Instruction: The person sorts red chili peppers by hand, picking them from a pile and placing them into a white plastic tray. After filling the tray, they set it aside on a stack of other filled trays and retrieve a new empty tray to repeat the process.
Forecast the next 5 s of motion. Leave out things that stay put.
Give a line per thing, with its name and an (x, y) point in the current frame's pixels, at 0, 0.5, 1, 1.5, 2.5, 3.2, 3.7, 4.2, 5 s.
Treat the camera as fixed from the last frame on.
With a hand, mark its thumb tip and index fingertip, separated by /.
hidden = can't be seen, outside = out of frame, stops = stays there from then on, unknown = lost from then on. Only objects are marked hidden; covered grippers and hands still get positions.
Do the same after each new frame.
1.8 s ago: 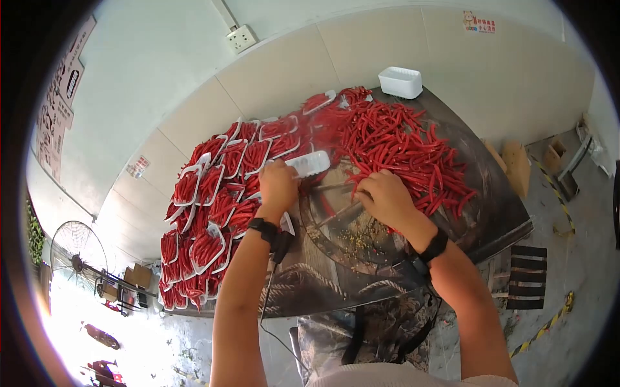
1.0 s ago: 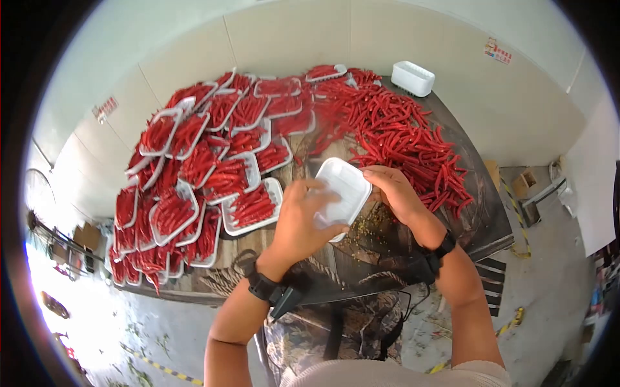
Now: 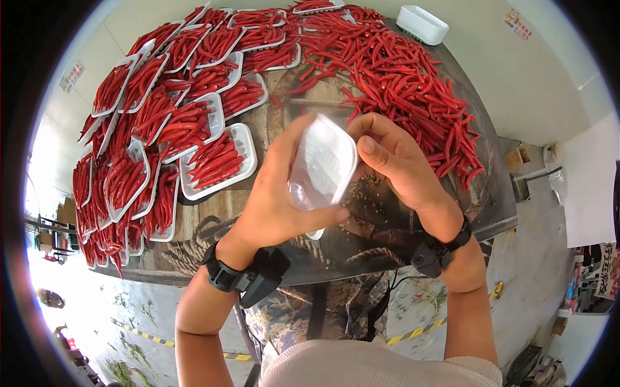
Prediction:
white plastic tray: (323, 166) (322, 167) (321, 169) (321, 170) (246, 131) (279, 123) stops
white plastic tray: hidden hidden hidden hidden (369, 195) (315, 214) (313, 228) (308, 226) (324, 219)
red chili pepper: hidden hidden hidden hidden (313, 131) (326, 126) (363, 108) (331, 193) (322, 196)
left hand: (339, 215)/(309, 119) (340, 211)/(306, 112) (337, 207)/(302, 111) (333, 206)/(301, 108) (271, 151)/(196, 89) (282, 141)/(265, 131) (305, 207)/(306, 181) (286, 202)/(286, 189) (311, 202)/(305, 182)
right hand: (357, 141)/(343, 140) (352, 151)/(340, 130) (353, 148)/(341, 130) (353, 147)/(340, 130) (377, 142)/(375, 115) (321, 156)/(322, 142) (377, 116)/(378, 105) (357, 189)/(359, 177) (386, 126)/(397, 121)

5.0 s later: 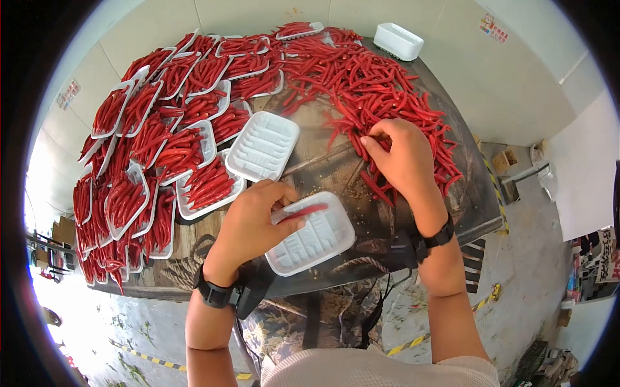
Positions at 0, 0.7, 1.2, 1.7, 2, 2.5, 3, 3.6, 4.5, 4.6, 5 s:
red chili pepper: hidden hidden hidden hidden hidden (311, 217) (327, 238) (330, 221) stops
left hand: (297, 218)/(291, 200) (285, 191)/(285, 181) (307, 219)/(299, 189) (302, 209)/(297, 189) (294, 195)/(292, 184) (292, 190)/(290, 183) (312, 229)/(301, 190) (314, 241)/(316, 190) (307, 217)/(307, 177) (302, 211)/(300, 174) (292, 195)/(287, 169)
right hand: (362, 144)/(372, 139) (320, 212)/(318, 197) (356, 165)/(366, 154) (368, 179)/(369, 171) (365, 176)/(362, 166) (328, 193)/(330, 182) (353, 162)/(360, 147) (340, 166)/(342, 156) (349, 170)/(346, 158) (348, 170)/(344, 158) (346, 171)/(339, 158)

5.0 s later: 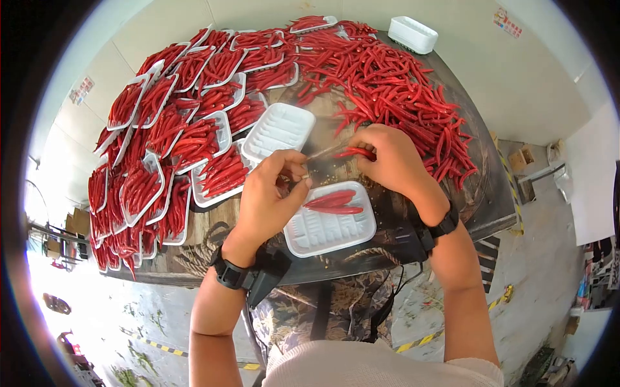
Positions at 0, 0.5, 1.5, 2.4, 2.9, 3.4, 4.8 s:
small bunch of red chilies: (355, 152) (327, 207) (324, 207) hidden hidden hidden hidden
left hand: (305, 184)/(301, 158) (301, 181)/(295, 159) (312, 218)/(307, 203) (311, 224)/(313, 208) (313, 205)/(309, 196) (296, 185)/(294, 177) (304, 198)/(303, 191)
right hand: (360, 161)/(353, 148) (335, 205)/(329, 190) (343, 222)/(344, 215) (578, 253)/(587, 255) (448, 189)/(452, 176) (320, 243)/(321, 228) (341, 223)/(334, 210)

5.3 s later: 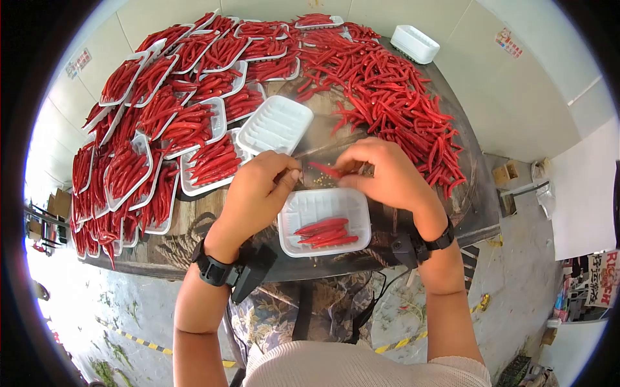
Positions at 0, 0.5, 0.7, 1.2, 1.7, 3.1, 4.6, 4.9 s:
red chili pepper: (326, 170) (317, 219) (317, 219) (317, 219) (317, 219) hidden hidden hidden
heap of loose red chilies: (392, 102) (392, 102) (397, 115) (368, 118) (357, 107) stops
curved red chili pepper: hidden hidden hidden hidden hidden hidden (315, 202) (346, 204)
left hand: (295, 178)/(295, 171) (298, 178)/(294, 171) (300, 180)/(297, 172) (300, 181)/(297, 172) (294, 177)/(293, 168) (308, 215)/(308, 205) (299, 206)/(302, 194) (305, 204)/(304, 194)
right hand: (347, 182)/(342, 166) (396, 115)/(408, 106) (422, 110)/(440, 101) (366, 132)/(373, 108) (366, 135)/(363, 127) (337, 159)/(342, 148) (323, 173)/(326, 163) (331, 161)/(333, 154)

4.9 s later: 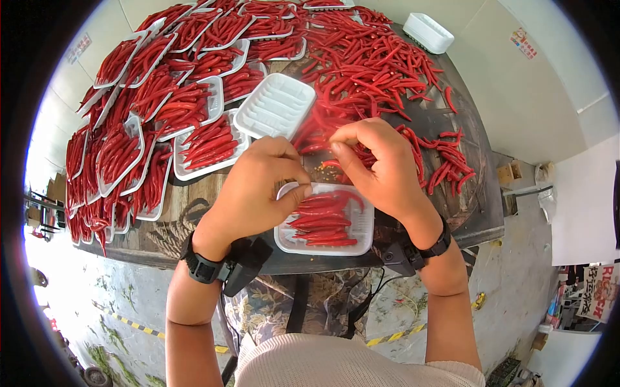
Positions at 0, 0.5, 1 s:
curved red chili pepper: (349, 195) (353, 211) (356, 211)
left hand: (304, 193)/(303, 182) (294, 169)/(290, 160) (295, 168)/(291, 164)
right hand: (335, 148)/(337, 141) (343, 199)/(336, 180) (354, 200)/(344, 184)

